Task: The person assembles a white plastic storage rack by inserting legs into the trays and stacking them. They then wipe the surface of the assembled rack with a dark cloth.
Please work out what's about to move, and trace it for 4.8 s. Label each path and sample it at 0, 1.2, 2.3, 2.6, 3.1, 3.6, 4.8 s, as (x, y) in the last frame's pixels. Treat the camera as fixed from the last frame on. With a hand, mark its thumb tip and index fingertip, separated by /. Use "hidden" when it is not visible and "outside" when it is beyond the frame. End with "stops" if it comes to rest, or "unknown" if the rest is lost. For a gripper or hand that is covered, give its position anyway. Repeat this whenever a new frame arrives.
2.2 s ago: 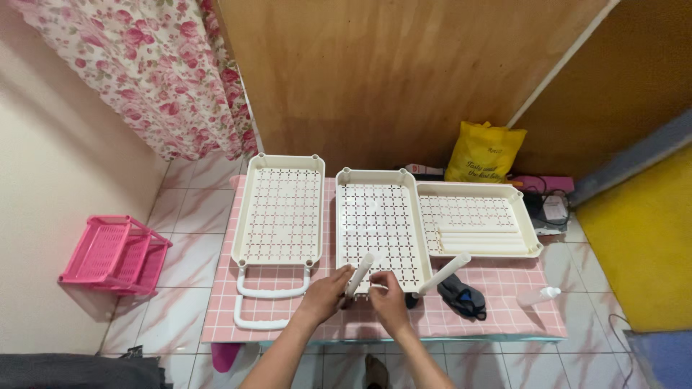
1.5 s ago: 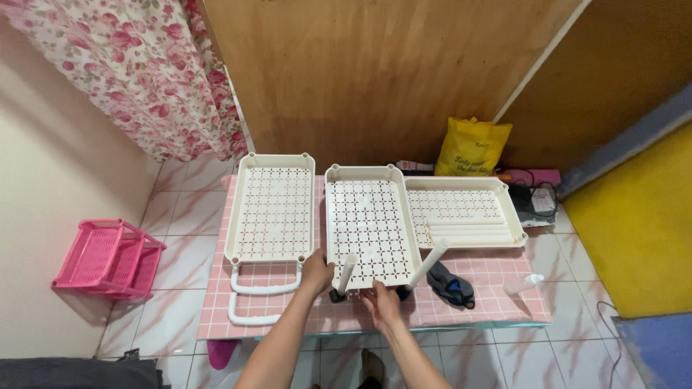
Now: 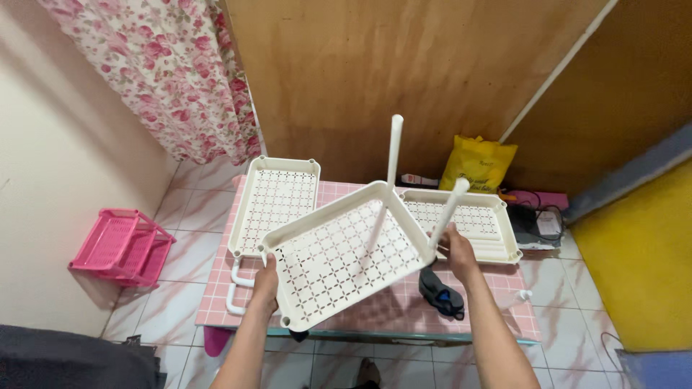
white plastic tray with wheels and legs: (344, 257) (364, 245) (362, 244) (361, 244) (359, 239) (360, 242) (363, 243)
left hand: (271, 257)/(288, 264) (352, 287)/(357, 292) (333, 194)/(324, 183) (340, 181)/(337, 175) (338, 177)/(341, 176) (338, 181)/(338, 176) (419, 226)/(413, 223)
right hand: (452, 226)/(434, 229) (404, 274)/(402, 262) (396, 193)/(402, 185) (384, 186)/(390, 180) (386, 183)/(388, 182) (386, 185)/(388, 184) (465, 231)/(461, 227)

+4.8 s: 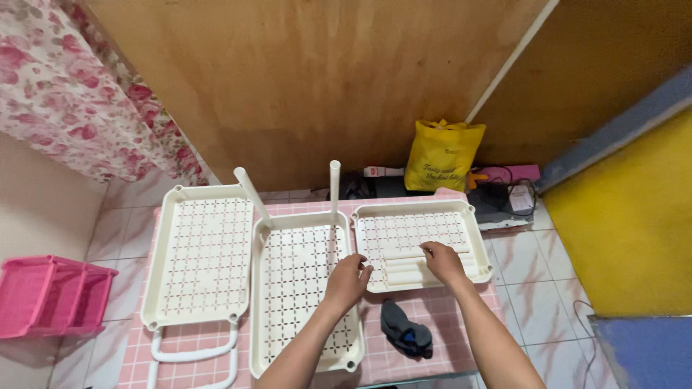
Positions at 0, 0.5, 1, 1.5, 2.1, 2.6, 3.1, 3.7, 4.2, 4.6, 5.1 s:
white plastic leg tube: (409, 255) (426, 257) (427, 245) (429, 261) (406, 342) (411, 361) (381, 367) (376, 361) (357, 358) (363, 352) (364, 355)
left hand: (369, 267)/(363, 260) (388, 258)/(379, 253) (393, 255)/(383, 242) (384, 293)/(379, 282) outside/(330, 373) (340, 386)/(332, 361) (351, 378)/(349, 367) (348, 383)/(350, 370) (345, 377)/(342, 374) (347, 380)/(342, 376) (346, 374)/(343, 371)
right hand: (427, 252)/(423, 246) (474, 255)/(470, 251) (470, 241)/(469, 232) (464, 248)/(470, 236) (399, 339)/(397, 334) (397, 356)/(400, 351) (364, 368)/(368, 366) (351, 350)/(359, 366) (338, 354)/(349, 365) (342, 351)/(352, 363) (341, 348)/(352, 363)

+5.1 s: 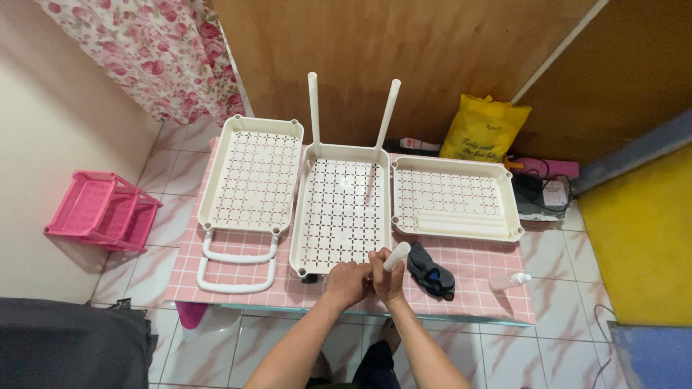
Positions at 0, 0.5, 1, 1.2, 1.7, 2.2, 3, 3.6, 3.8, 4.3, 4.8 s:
white plastic leg tube: hidden hidden hidden hidden hidden hidden (467, 216) (456, 219) (455, 215) (475, 187) (506, 169)
left hand: (372, 280)/(369, 279) (370, 283)/(367, 277) (374, 282)/(367, 276) (372, 288)/(367, 278) (372, 287)/(370, 253) (421, 301)/(414, 276) (430, 214)/(417, 208) (422, 211)/(407, 206) (423, 209)/(410, 205) (454, 179)/(440, 164) (490, 179)/(477, 150)
right hand: (373, 255)/(380, 269) (371, 261)/(378, 271) (373, 258)/(381, 268) (378, 265)/(377, 265) (407, 282)/(408, 250) (443, 290)/(450, 255) (512, 221)/(517, 207) (492, 211)/(496, 216) (491, 210)/(496, 208) (514, 197)/(515, 195) (545, 186)/(542, 177)

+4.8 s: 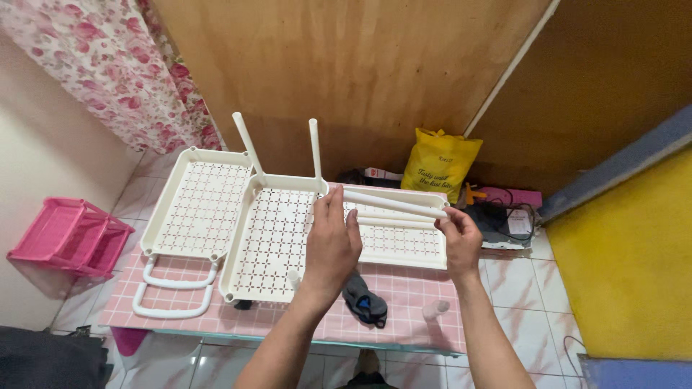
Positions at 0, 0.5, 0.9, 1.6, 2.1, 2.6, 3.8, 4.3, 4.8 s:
white plastic leg tube: (394, 204) (283, 245) (223, 290) (225, 296) (211, 298) (232, 285) (207, 289) (223, 279) (226, 287)
left hand: (353, 215)/(340, 188) (219, 253)/(213, 227) (210, 295)/(213, 281) (220, 307)/(223, 297) (212, 309)/(219, 301) (215, 313)/(224, 302) (210, 309)/(204, 285) (232, 283)/(227, 299) (238, 290)/(233, 300)
right hand: (445, 220)/(445, 211) (349, 266)/(352, 250) (219, 307)/(217, 290) (213, 304)/(212, 287) (188, 305)/(193, 282) (201, 283)/(208, 297) (253, 317)/(258, 301) (253, 308)/(256, 300) (250, 310)/(254, 300)

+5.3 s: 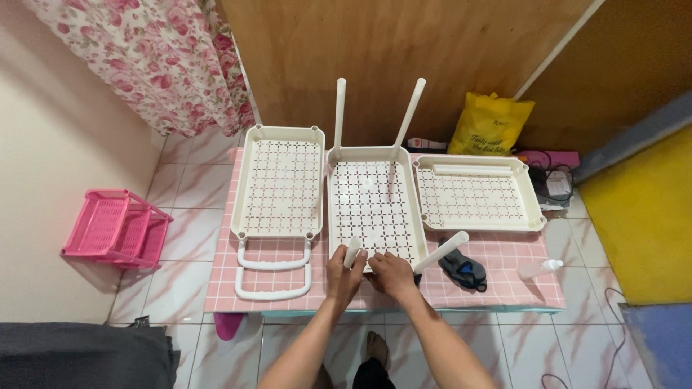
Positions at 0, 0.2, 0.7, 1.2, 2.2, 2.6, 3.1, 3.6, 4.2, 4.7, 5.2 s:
white perforated plastic tray: (478, 193) (478, 193) (478, 193) (478, 193) (478, 193) (478, 193) (478, 193) (478, 193) (478, 190) (504, 172) (567, 126)
left hand: (364, 253)/(356, 262) (361, 251)/(359, 261) (362, 252)/(357, 263) (364, 256)/(358, 266) (335, 312)/(311, 277) (335, 311)/(315, 276) (430, 316)/(424, 276) (501, 244)/(482, 222) (431, 220)/(411, 208) (447, 200)/(440, 191) (498, 169)/(482, 153)
right hand: (367, 276)/(374, 267) (370, 280)/(373, 270) (368, 278)/(373, 268) (368, 280)/(375, 268) (427, 318)/(441, 291) (437, 309)/(453, 286) (483, 285)/(502, 261) (557, 223)/(564, 204) (540, 216)/(542, 212) (569, 205)/(566, 198) (666, 164)/(659, 155)

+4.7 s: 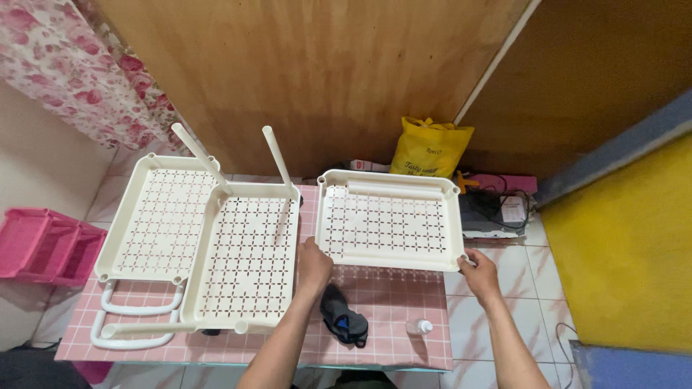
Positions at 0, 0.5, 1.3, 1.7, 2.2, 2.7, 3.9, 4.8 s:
white perforated plastic tray: (389, 220) (397, 195) (111, 241) (70, 240) (104, 229) (90, 223) (144, 218) (144, 218)
left hand: (320, 252)/(316, 241) (297, 248)/(291, 225) outside outside (80, 310)/(78, 292) (125, 291)/(113, 279) (92, 277)/(95, 265) (96, 273)/(97, 264)
right hand: (459, 258)/(460, 249) (511, 239)/(510, 226) (263, 275)/(267, 256) (200, 223)/(205, 213) (158, 232)/(172, 212) (78, 327)/(94, 310) (189, 268)/(197, 270) (181, 277)/(194, 262)

